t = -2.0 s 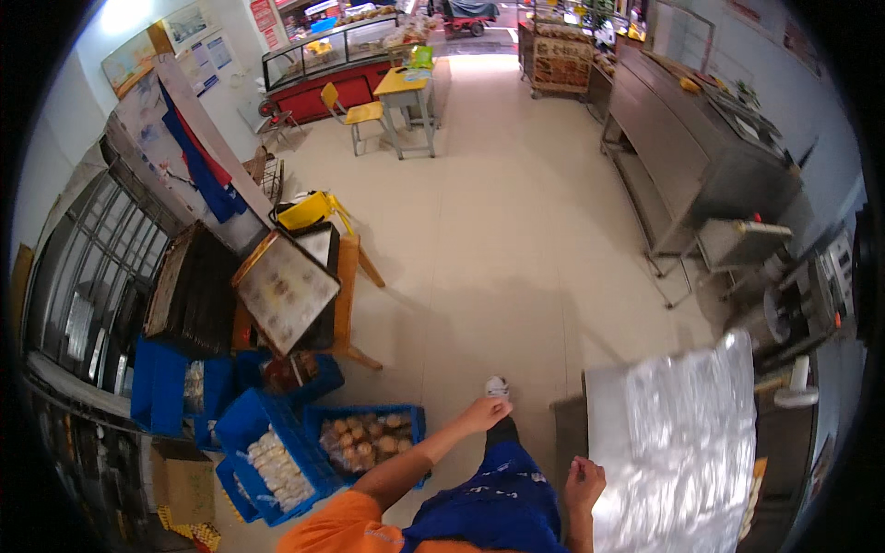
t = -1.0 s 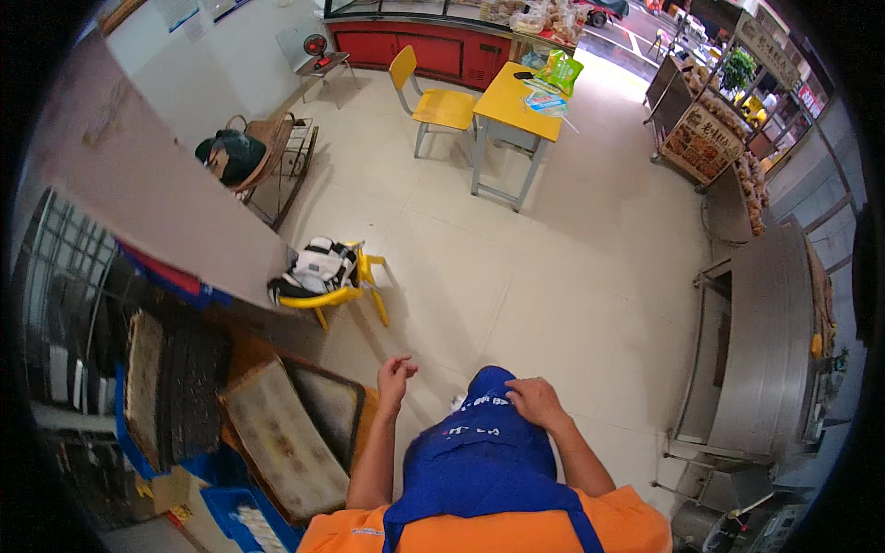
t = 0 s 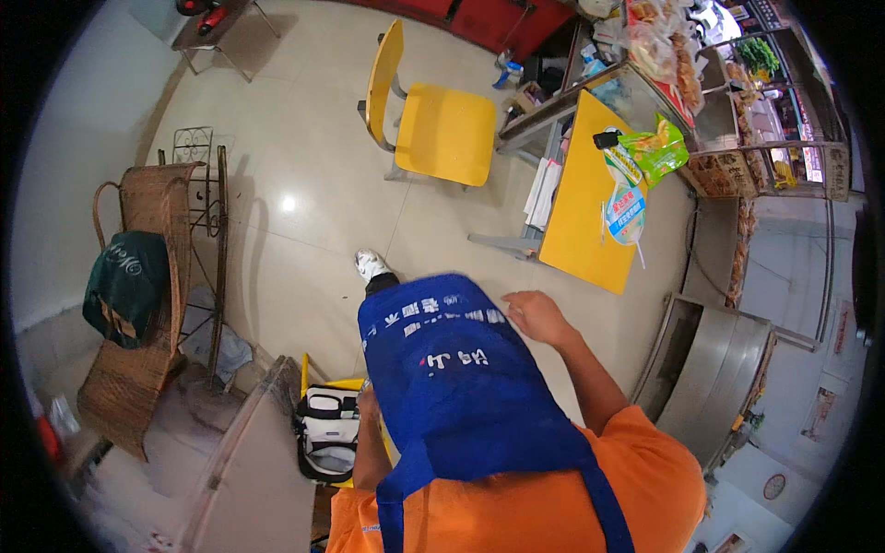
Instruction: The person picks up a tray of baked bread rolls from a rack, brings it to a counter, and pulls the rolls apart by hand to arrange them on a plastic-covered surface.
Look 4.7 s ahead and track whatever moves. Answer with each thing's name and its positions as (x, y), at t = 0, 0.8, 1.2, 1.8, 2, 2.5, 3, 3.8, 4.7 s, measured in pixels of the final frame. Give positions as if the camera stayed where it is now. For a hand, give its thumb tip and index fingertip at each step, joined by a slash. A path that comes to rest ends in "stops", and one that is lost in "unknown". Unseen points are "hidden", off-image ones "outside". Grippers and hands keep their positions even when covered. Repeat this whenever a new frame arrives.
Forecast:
white paper tissue: hidden hidden hidden hidden hidden hidden hidden (554, 56) (267, 295)
left hand: (373, 383)/(378, 384) (332, 276)/(336, 281) (260, 183)/(263, 190) (490, 15)/(488, 17) (553, 54)/(556, 54) (594, 91)/(599, 93) (612, 84)/(615, 86) (554, 42)/(558, 52) (324, 230)/(321, 252)
right hand: (511, 311)/(508, 300) (509, 194)/(514, 188) (437, 136)/(444, 135) (479, 153)/(478, 155) (443, 128)/(436, 131) (399, 55)/(397, 65) (397, 45)/(396, 54) (400, 41)/(396, 50) (238, 300)/(263, 312)

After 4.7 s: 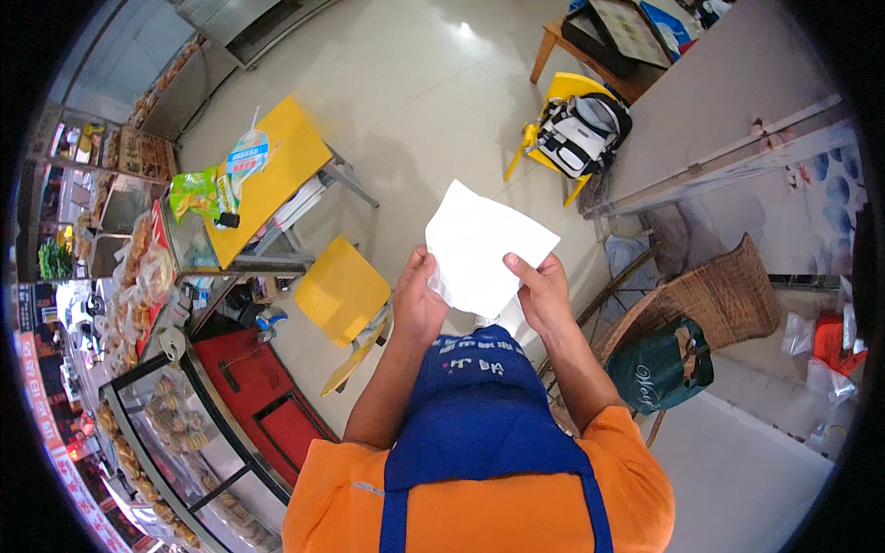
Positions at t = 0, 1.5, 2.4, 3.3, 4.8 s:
white paper tissue: (484, 249) outside outside outside outside
left hand: (420, 260)/(433, 249) outside outside outside outside
right hand: (502, 259)/(498, 242) outside outside outside outside

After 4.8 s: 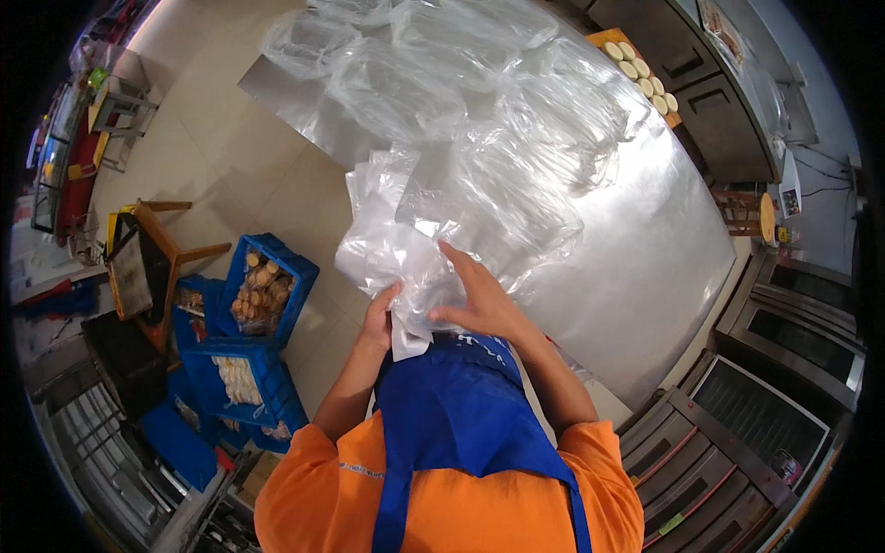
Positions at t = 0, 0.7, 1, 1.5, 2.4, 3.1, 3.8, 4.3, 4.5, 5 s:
white paper tissue: (409, 336) (414, 257) (403, 274) (420, 268) (429, 318) (591, 411) (451, 536) (381, 552) outside outside
stack of clear plastic bags: (397, 246) (416, 193) (416, 191) (424, 190) (436, 206) stops
left hand: (396, 283)/(412, 273) (411, 208)/(418, 212) (401, 222)/(406, 231) (417, 216)/(428, 221) (441, 305)/(440, 302) (577, 409)/(577, 411) (449, 534)/(443, 538) outside/(373, 552) outside outside
right hand: (436, 312)/(449, 249) (434, 229)/(434, 210) (433, 225)/(436, 206) (438, 235)/(447, 214) (504, 344)/(507, 340) (501, 489)/(501, 486) (407, 523)/(408, 519) (319, 549)/(321, 547) outside outside

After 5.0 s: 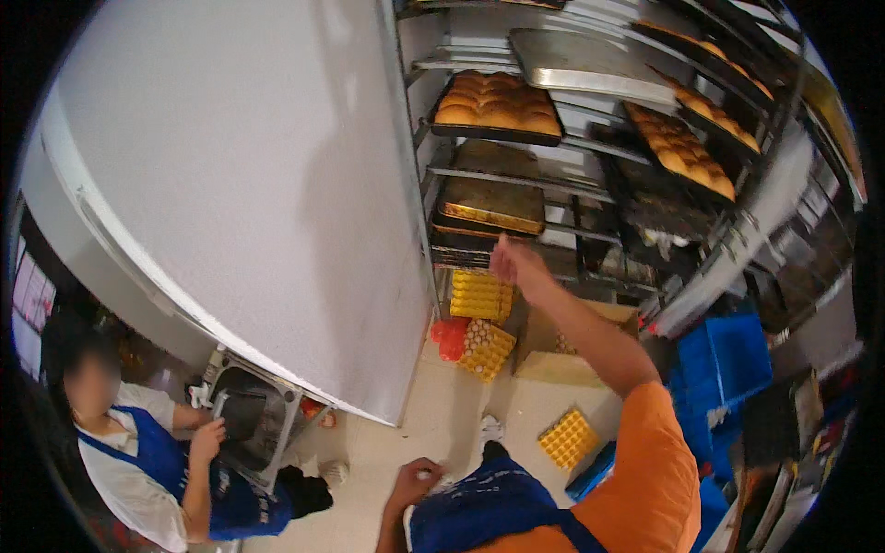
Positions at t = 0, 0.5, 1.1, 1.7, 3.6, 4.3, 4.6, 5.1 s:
white paper tissue: (437, 484) (449, 420) (448, 242) (547, 275) (580, 133) (608, 157) (619, 167) (636, 184)
black baking tray of bread rolls: (498, 108) (496, 111) (549, 174) (656, 336) (665, 236) (630, 324) (635, 298) (637, 267)
cluster of four bread rolls: hidden (499, 88) (555, 133) (708, 300) (685, 217) (664, 282) (650, 267) (630, 223)
pair of bread rolls: hidden (464, 89) (499, 128) (647, 255) (635, 195) (605, 259) (591, 246) (577, 229)
left hand: (441, 474)/(437, 474) (418, 396)/(438, 395) (434, 212)/(461, 214) (571, 290)/(585, 299) (583, 152)/(569, 155) (698, 273)/(703, 290) (680, 263)/(681, 274) (648, 189)/(644, 203)
right hand: (508, 236)/(501, 253) (511, 136)/(512, 145) (606, 267)/(605, 262) (534, 543)/(558, 532) (503, 359)/(492, 370) (551, 251)/(555, 269) (547, 266)/(550, 282) (541, 218)/(537, 230)

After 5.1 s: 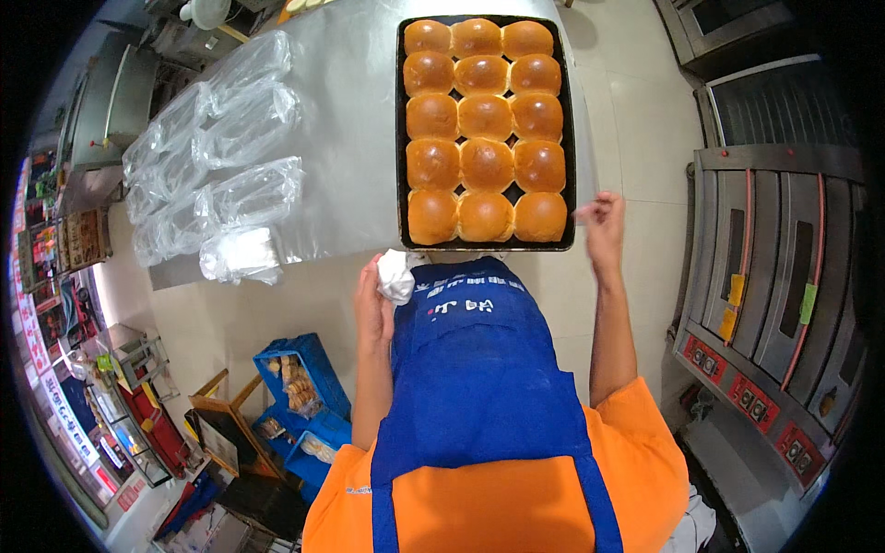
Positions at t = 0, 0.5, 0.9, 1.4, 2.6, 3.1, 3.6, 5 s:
white paper tissue: (396, 276) (451, 287) (431, 206) (538, 213) (375, 210) (383, 197) stops
black baking tray of bread rolls: (484, 124) (484, 124) (484, 124) (484, 124) (484, 124) (501, 127) (502, 128) (497, 115)
cluster of four bread rolls: (459, 189) (459, 189) (459, 189) (459, 189) (459, 189) (477, 192) (480, 191) (480, 150)
pair of bread rolls: (539, 191) (539, 191) (539, 191) (539, 191) (539, 191) (554, 194) (556, 191) (562, 161)
left hand: (373, 269)/(383, 258) (385, 304)/(394, 297) (363, 305)/(374, 297) (361, 297)/(372, 290) (371, 223)/(367, 202) (434, 229)/(418, 220) (421, 203)/(426, 211) (439, 115)/(454, 117)
right hand: (581, 211)/(584, 200) (450, 276)/(451, 268) (440, 214)/(440, 210) (552, 233)/(547, 227) (525, 241)/(526, 232) (558, 221)/(570, 226) (573, 209)/(573, 220) (566, 120)/(565, 116)

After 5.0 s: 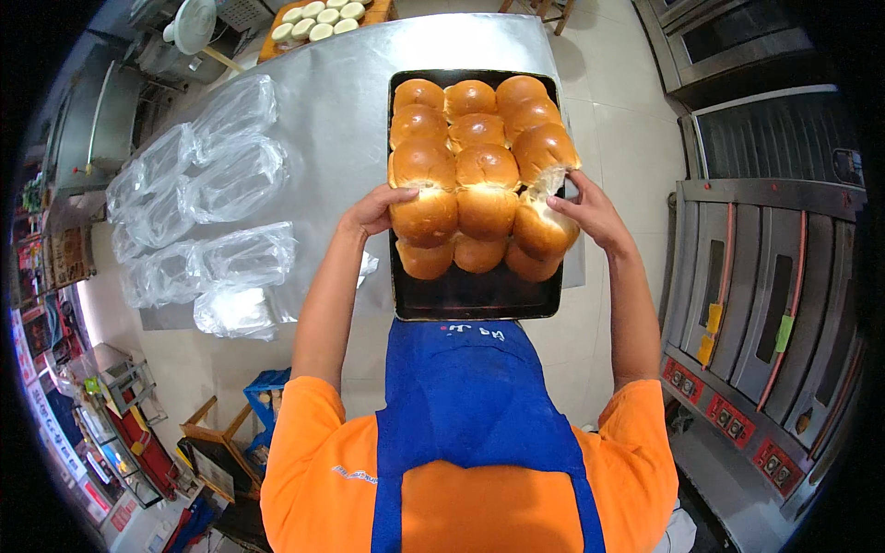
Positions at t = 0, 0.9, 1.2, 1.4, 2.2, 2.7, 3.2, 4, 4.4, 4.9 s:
cluster of four bread rolls: (455, 232) (450, 257) (447, 259) (450, 238) (426, 230) (327, 192) (450, 221) (580, 294) (569, 392) (579, 443)
pair of bread rolls: (539, 242) (536, 275) (537, 279) (536, 261) (542, 259) (576, 293) hidden hidden hidden hidden
left hand: (413, 186)/(430, 183) (413, 233)/(434, 215) (402, 270)/(422, 232) (414, 241)/(420, 225) (363, 253)/(405, 208) (289, 246)/(311, 197) (352, 330)/(381, 220) (642, 336)/(644, 315) (600, 448)/(600, 431) (585, 477)/(583, 458)
right hand: (547, 193)/(545, 184) (500, 206)/(506, 213) (595, 269)/(557, 241) (568, 253)/(551, 240) (582, 271)/(495, 247) (581, 320)/(543, 262) (554, 232)/(499, 184) (631, 395)/(669, 405) outside outside

